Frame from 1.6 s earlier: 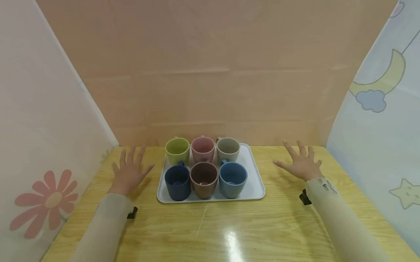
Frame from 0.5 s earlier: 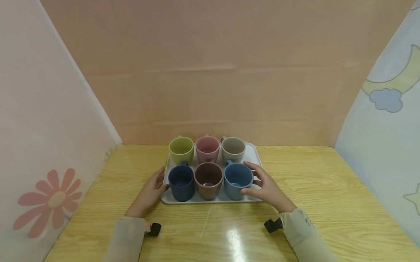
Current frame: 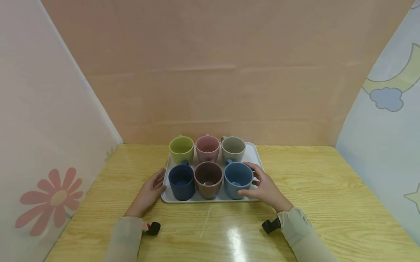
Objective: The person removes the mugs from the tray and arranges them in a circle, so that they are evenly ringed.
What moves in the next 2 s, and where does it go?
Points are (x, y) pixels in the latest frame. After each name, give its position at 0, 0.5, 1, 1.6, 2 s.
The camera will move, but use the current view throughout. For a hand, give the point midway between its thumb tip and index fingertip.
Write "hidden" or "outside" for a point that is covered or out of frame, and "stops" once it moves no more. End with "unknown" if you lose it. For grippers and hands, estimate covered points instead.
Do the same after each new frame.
light blue mug: (238, 180) (241, 179) (257, 171) (279, 156) (291, 151)
right hand: (244, 179) (248, 178) (265, 170) (288, 154) (301, 147)

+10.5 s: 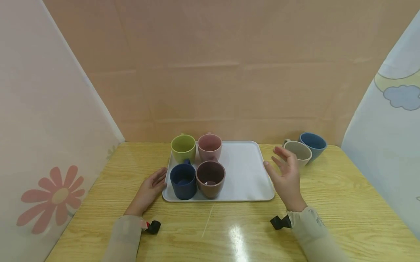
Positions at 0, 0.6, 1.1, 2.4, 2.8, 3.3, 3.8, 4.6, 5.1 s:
brown mug: (211, 179) (211, 179) (211, 179) (237, 175) (260, 165) (291, 155) (325, 152) (340, 160) (337, 165)
right hand: (276, 156) (232, 177) (217, 179) (244, 174) (270, 165) (303, 154) (341, 150) (355, 159) (349, 163)

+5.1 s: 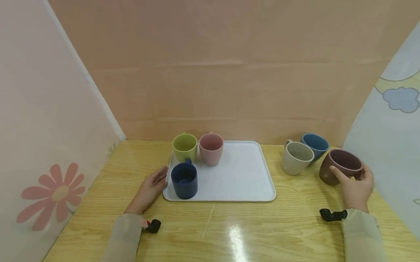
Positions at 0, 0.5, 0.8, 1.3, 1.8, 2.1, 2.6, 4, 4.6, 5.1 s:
dark blue mug: (184, 180) (184, 180) (184, 180) (184, 180) (184, 180) (184, 180) (184, 180) (185, 180) (187, 180) (200, 180)
right hand: (351, 164) (349, 164) (351, 163) (368, 158) (324, 153) (295, 159) (244, 179) (187, 180) (189, 181) (203, 181)

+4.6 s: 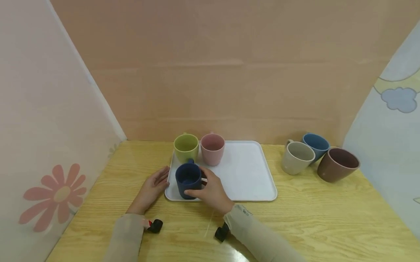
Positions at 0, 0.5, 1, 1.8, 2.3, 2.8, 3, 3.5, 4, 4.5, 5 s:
dark blue mug: (189, 180) (202, 180) (233, 180) (281, 179) (297, 181) (298, 184) (298, 184) (300, 185) (300, 182) stops
right hand: (191, 180) (205, 181) (239, 179) (291, 179) (308, 182) (309, 184) (309, 185) (312, 187) (318, 185) (324, 177) (323, 172)

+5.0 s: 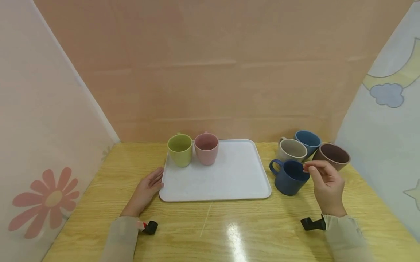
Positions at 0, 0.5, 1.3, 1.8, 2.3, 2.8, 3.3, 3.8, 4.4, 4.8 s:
pink mug: (206, 148) (206, 148) (206, 148) (207, 148) (207, 150) (209, 153) (221, 157) (249, 159) (306, 159) (338, 165)
right hand: (315, 168) (259, 165) (221, 149) (213, 147) (212, 147) (215, 151) (226, 155) (258, 158) (319, 161) (355, 165)

